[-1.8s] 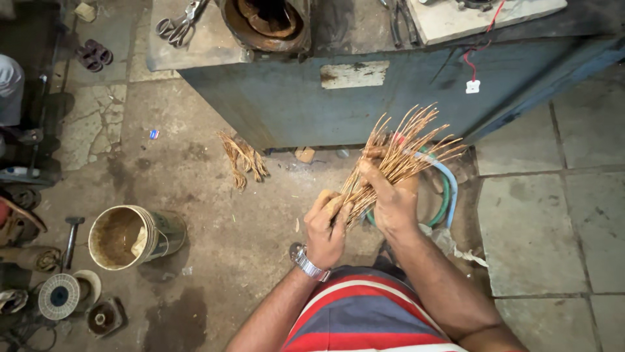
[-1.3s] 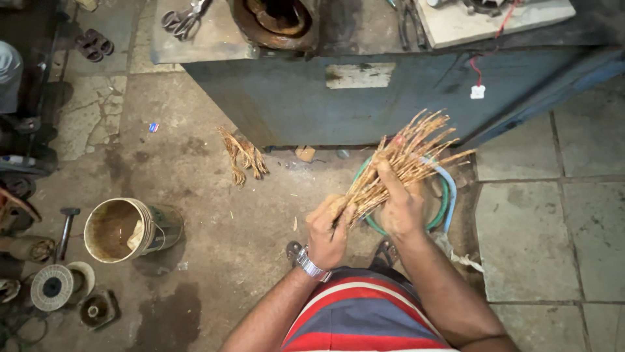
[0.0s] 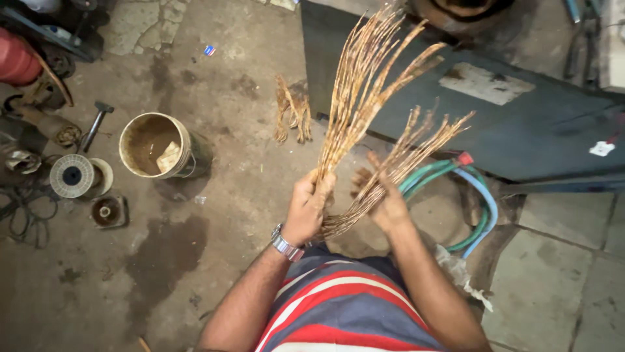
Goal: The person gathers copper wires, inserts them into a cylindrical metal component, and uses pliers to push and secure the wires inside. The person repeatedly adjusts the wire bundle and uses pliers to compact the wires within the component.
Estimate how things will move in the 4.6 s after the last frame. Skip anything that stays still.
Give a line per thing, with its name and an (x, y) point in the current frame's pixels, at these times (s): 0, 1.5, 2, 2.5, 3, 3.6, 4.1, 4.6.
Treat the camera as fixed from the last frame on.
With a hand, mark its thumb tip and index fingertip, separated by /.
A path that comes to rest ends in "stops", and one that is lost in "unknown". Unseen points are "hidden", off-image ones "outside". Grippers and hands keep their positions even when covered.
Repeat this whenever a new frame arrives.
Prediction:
bundle of copper wires: (342, 147) (441, 210) (374, 202) (361, 192) (353, 158) (311, 202) (294, 203) (298, 107)
left hand: (330, 177)/(332, 188) (484, 288)/(495, 249) (373, 220)/(375, 206) (339, 229)/(365, 227) (314, 204)/(312, 182) (315, 246)/(305, 242) (325, 222)/(311, 229) (334, 167)/(306, 146)
right hand: (381, 172)/(370, 156) (536, 214)/(554, 205) (412, 182)/(413, 189) (380, 156)/(378, 158) (346, 162)/(348, 150) (378, 186)/(385, 186) (475, 241)/(473, 259) (471, 227)/(464, 238)

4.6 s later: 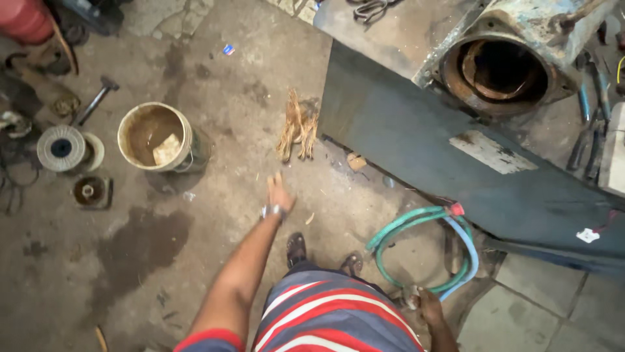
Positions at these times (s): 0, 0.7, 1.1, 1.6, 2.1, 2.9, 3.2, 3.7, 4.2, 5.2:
left hand: (298, 195)/(276, 170) (255, 205)/(242, 190) (325, 146)/(322, 128) (437, 30)/(448, 1) (527, 21)/outside (534, 44)/outside (535, 46)/outside (541, 36)/outside (537, 20)/outside (522, 48)/(580, 1)
right hand: (414, 277)/(408, 286) (402, 192)/(401, 188) (453, 70)/(463, 71) (442, 54)/(460, 48) (490, 59)/(508, 41) (454, 55)/(489, 42) (454, 63)/(480, 54) (448, 83)/(453, 78) (468, 91)/(467, 87) (447, 165)/(423, 173)

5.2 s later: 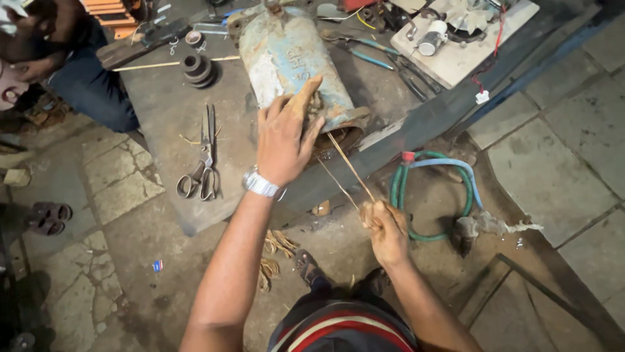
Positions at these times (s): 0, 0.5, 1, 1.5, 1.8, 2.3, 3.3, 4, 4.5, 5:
bunch of copper winding strands: (359, 191) (399, 235) (420, 187) (359, 147) (360, 139) (351, 136) (434, 237) (363, 160) (355, 146) (397, 235)
left hand: (322, 120)/(314, 78) (312, 145)/(313, 78) (311, 138)/(310, 79) (313, 134)/(308, 76) (309, 136)/(308, 75) (314, 136)/(304, 75) (312, 139)/(301, 74) (314, 140)/(307, 92) (313, 141)/(309, 95) (309, 137)/(310, 98)
right hand: (379, 202)/(375, 222) (466, 261)/(454, 270) (402, 197)/(399, 192) (325, 142)/(322, 133) (328, 134)/(329, 124) (327, 128)/(328, 140) (467, 256)/(461, 259) (340, 146)/(336, 140) (330, 131)/(328, 130) (429, 257)/(419, 253)

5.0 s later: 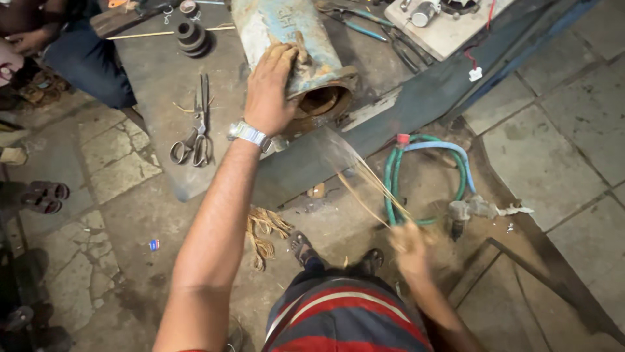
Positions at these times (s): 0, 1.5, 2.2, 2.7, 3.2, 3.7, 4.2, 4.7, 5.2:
bunch of copper winding strands: (383, 200) (338, 119) (441, 216) (337, 108) (348, 107) (371, 170) (423, 192) (346, 110) (343, 112)
left hand: (294, 91)/(294, 49) (286, 101)/(290, 49) (289, 102)/(290, 49) (289, 98)/(292, 46) (293, 98)/(293, 47) (289, 96)/(294, 46) (299, 97)/(291, 44) (298, 94)/(292, 42) (290, 94)/(293, 46)
right hand: (412, 221)/(403, 218) (313, 102)/(313, 108) (429, 215)/(427, 232) (305, 98)/(308, 91) (315, 89)/(314, 85) (386, 181)/(382, 197) (412, 174)/(401, 178) (314, 91)/(312, 86) (316, 89)/(313, 95)

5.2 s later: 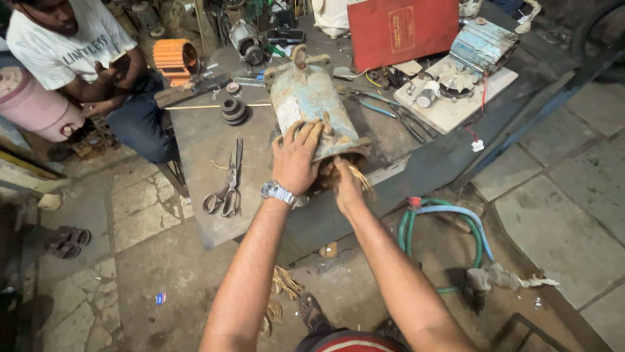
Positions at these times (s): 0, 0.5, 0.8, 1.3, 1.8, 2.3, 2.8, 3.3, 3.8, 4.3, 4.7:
bunch of copper winding strands: (358, 176) (358, 189) (360, 189) (375, 181) (403, 237) (430, 248) (485, 261) (359, 186) (382, 230) (479, 284) (481, 260)
right hand: (335, 156)/(333, 161) (345, 174)/(344, 191) (351, 179)/(339, 184) (357, 167)/(357, 181) (420, 235)/(417, 247) (429, 245)/(430, 265) (498, 252)/(478, 273) (341, 172)/(332, 186) (380, 220)/(379, 240) (500, 291)/(489, 292) (474, 251)/(471, 266)

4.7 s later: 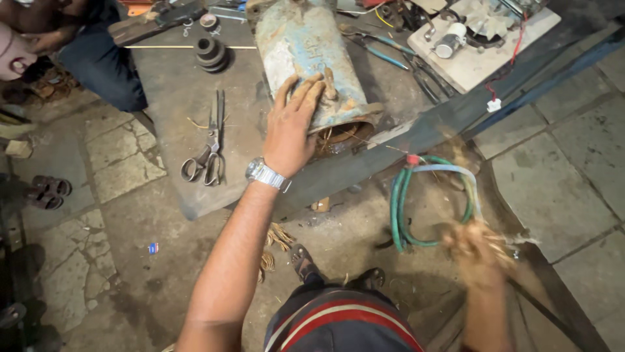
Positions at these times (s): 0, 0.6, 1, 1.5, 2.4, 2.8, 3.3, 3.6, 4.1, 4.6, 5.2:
bunch of copper winding strands: (483, 240) (543, 265) (553, 269) (381, 162) (378, 165) (417, 213) (570, 293) (483, 226) (355, 145) (367, 162) (448, 237)
left hand: (309, 129)/(321, 80) (311, 131)/(308, 100) (310, 134)/(299, 123) (318, 128)/(321, 85) (310, 129)/(321, 88) (313, 132)/(322, 89) (322, 134)/(322, 89) (342, 130)/(322, 89) (335, 122)/(322, 89) (340, 124)/(324, 90) (321, 125)/(317, 96)
right hand: (477, 230)/(471, 244) (598, 271)/(583, 299) (575, 255)/(561, 272) (351, 145)/(338, 140) (340, 158)/(341, 162) (399, 210)/(393, 217) (551, 275)/(548, 280) (470, 201)/(451, 209) (327, 131)/(316, 118) (344, 145)/(340, 160) (464, 243)/(459, 250)

